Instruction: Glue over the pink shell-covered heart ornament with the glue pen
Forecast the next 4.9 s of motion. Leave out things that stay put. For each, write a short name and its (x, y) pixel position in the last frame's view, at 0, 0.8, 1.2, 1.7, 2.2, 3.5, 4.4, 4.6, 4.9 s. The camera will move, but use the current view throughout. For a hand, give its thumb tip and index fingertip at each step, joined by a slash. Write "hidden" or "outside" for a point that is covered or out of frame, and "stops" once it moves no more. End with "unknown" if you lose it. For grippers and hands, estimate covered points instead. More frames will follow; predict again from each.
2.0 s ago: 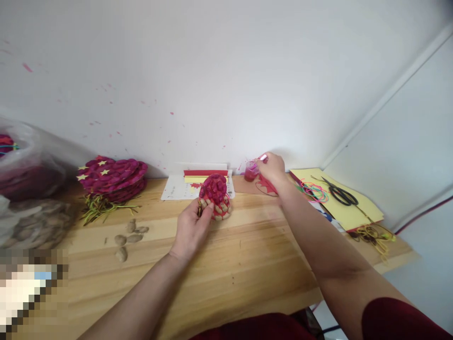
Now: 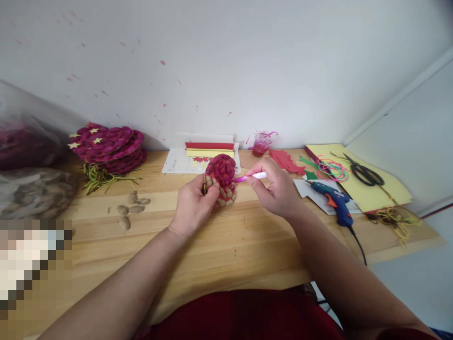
pink and white glue pen: (249, 178) (249, 180) (248, 183) (246, 185) (249, 183) (259, 171) (263, 169) (265, 166) (264, 165)
right hand: (250, 176)/(249, 178) (250, 180)/(248, 182) (248, 182)/(247, 184) (246, 187)/(245, 190) (250, 184)/(248, 187) (260, 171)/(259, 170) (265, 164)/(264, 167) (268, 160)/(268, 165) (270, 159)/(269, 164)

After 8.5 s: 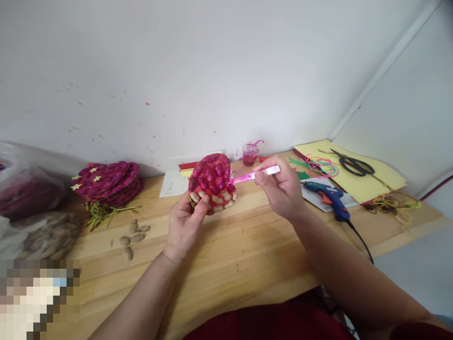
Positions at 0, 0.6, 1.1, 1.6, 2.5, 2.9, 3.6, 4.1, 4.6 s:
pink shell-covered ornament: (212, 183) (212, 181) (211, 182) (210, 181) (207, 182) (211, 187) (206, 185) (203, 181) (207, 179)
pink and white glue pen: (255, 175) (254, 175) (254, 173) (251, 177) (247, 181) (261, 141) (255, 146) (267, 139) (243, 185)
right hand: (257, 172)/(256, 174) (255, 173)/(255, 174) (257, 170)/(257, 171) (255, 173)/(256, 175) (250, 177)/(253, 179) (262, 134)/(265, 138) (251, 143)/(255, 146) (266, 134)/(269, 138) (243, 185)/(246, 184)

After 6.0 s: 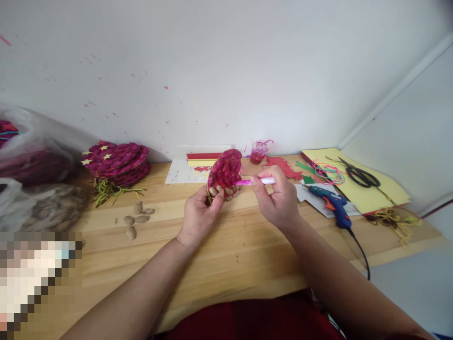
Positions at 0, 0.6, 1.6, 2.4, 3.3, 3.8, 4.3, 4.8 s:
pink shell-covered ornament: (225, 174) (225, 173) (226, 174) (224, 175) (222, 178) (221, 180) (216, 174) (212, 173)
pink and white glue pen: (255, 181) (256, 180) (256, 180) (256, 180) (246, 190) (243, 191) (245, 190) (240, 195)
left hand: (224, 191)/(222, 195) (224, 191)/(223, 195) (226, 191)/(223, 196) (223, 186)/(220, 187) (221, 185)/(218, 187) (219, 186)/(217, 188) (216, 184)/(213, 188) unknown
right hand: (254, 179)/(258, 181) (257, 177)/(262, 181) (256, 176)/(261, 181) (258, 177)/(254, 178) (246, 189)/(243, 191) (242, 193)/(239, 193) (243, 193)/(239, 193) (239, 196)/(235, 196)

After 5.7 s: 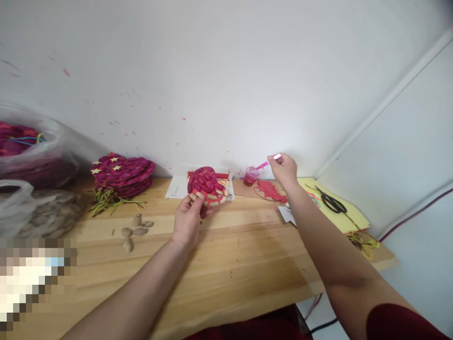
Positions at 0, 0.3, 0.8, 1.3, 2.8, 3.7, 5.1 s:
pink shell-covered ornament: (207, 188) (206, 187) (205, 184) (211, 186) (217, 192) (211, 185) (214, 189)
pink and white glue pen: (266, 163) (255, 169) (259, 166) (248, 191) (242, 202) (247, 199) (247, 197)
left hand: (208, 193)/(202, 196) (207, 192)/(202, 196) (208, 191)/(203, 194) (212, 194)/(206, 197) (217, 204)/(214, 204) (211, 194)/(206, 199) (214, 195)/(208, 199)
right hand: (268, 158)/(268, 161) (251, 167)/(254, 170) (257, 163)/(258, 166) (255, 189)/(253, 186) (242, 204)/(239, 202) (250, 197)/(248, 196) (251, 196)/(249, 195)

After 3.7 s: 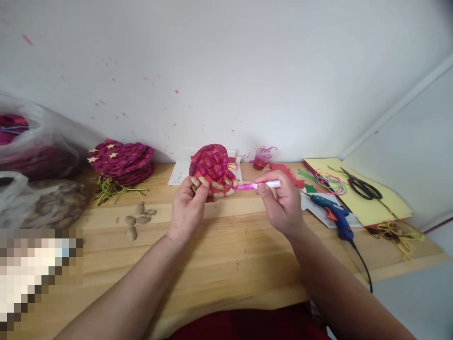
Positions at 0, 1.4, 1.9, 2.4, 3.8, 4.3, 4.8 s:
pink and white glue pen: (256, 186) (256, 184) (254, 184) (244, 193) stops
right hand: (260, 184)/(257, 183) (261, 182)/(258, 181) (260, 184)/(256, 182) (246, 196)/(243, 195) stops

